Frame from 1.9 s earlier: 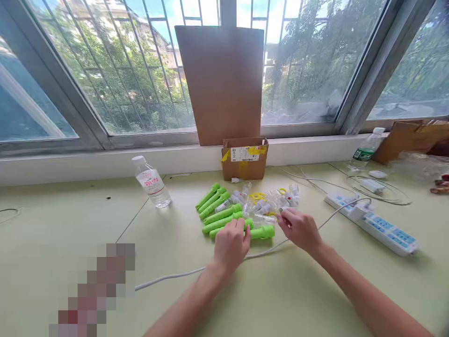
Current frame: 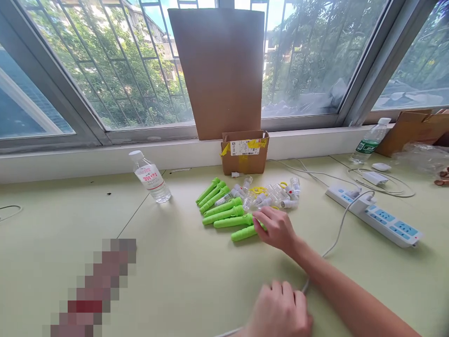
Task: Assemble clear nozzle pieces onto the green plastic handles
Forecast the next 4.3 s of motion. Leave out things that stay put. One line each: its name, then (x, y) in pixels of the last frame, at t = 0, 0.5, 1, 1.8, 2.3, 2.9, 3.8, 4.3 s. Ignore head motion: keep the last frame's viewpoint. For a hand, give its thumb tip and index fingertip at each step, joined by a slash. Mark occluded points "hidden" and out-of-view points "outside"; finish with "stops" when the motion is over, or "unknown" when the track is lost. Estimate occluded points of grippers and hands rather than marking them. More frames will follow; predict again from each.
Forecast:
white power cable: (307, 284) (318, 300) (333, 323) stops
right hand: (256, 217)/(255, 219) (268, 195)/(263, 191) (279, 191)/(273, 192) (269, 196)/(268, 201) (262, 201)/(265, 209) (275, 193)/(274, 203) (271, 200)/(273, 206) (270, 208)/(272, 210)

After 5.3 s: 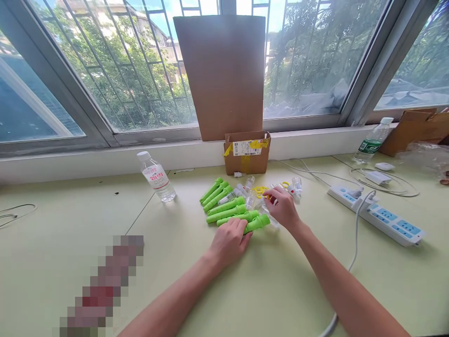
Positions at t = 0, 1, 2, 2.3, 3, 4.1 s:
green plastic handle: (250, 226) (246, 218) (242, 216) stops
yellow plastic ring: (265, 196) (261, 194) (256, 200) stops
left hand: (250, 233)/(247, 230) (246, 227)/(244, 220) (241, 223)/(238, 216) stops
right hand: (266, 198)/(262, 198) (262, 197)/(260, 194) (258, 200)/(257, 203) (257, 202)/(257, 204) (258, 201)/(257, 203) (255, 202)/(254, 203)

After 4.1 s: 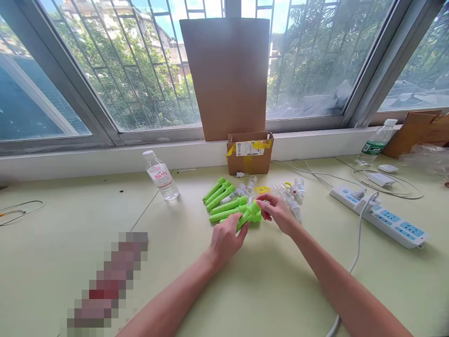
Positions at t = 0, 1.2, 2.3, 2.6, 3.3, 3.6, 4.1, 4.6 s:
left hand: (246, 225)/(243, 217) (244, 223)/(242, 215) (244, 221)/(235, 225) (243, 221)/(236, 222) (243, 221)/(236, 225) (241, 223)/(236, 232) (236, 219)/(232, 224) (240, 223)/(237, 224)
right hand: (257, 202)/(257, 203) (256, 200)/(257, 203) (249, 213)/(251, 205) stops

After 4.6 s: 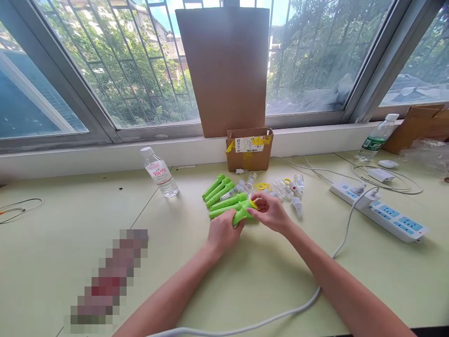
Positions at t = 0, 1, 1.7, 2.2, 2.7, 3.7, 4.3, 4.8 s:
yellow plastic ring: (253, 205) (252, 202) (249, 204) (245, 201) (246, 200) stops

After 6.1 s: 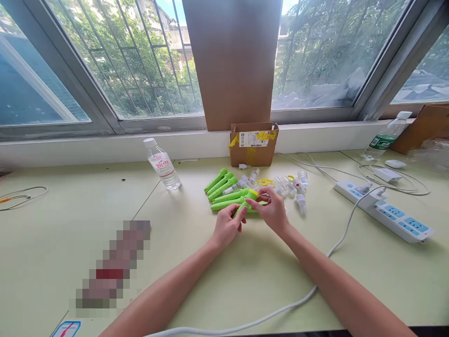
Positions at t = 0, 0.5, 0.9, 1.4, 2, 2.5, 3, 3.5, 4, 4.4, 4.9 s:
left hand: (248, 208)/(247, 215) (245, 206)/(247, 214) (241, 202)/(246, 216) (247, 213)/(244, 209) (248, 212)/(246, 214) (248, 210)/(249, 212) (248, 210)/(243, 209) (244, 207)/(245, 212) (242, 204)/(244, 213) (248, 209)/(243, 209) (245, 208)/(245, 206)

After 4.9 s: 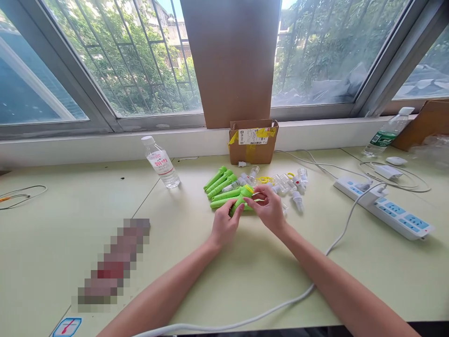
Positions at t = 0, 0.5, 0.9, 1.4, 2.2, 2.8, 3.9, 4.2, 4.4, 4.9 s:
left hand: (244, 206)/(244, 204) (242, 204)/(243, 209) (239, 201)/(242, 213) (237, 200)/(243, 215) (245, 207)/(248, 209) (242, 203)/(249, 212) (247, 208)/(242, 213) (245, 206)/(242, 213) (243, 205)/(242, 213) (240, 203)/(245, 212)

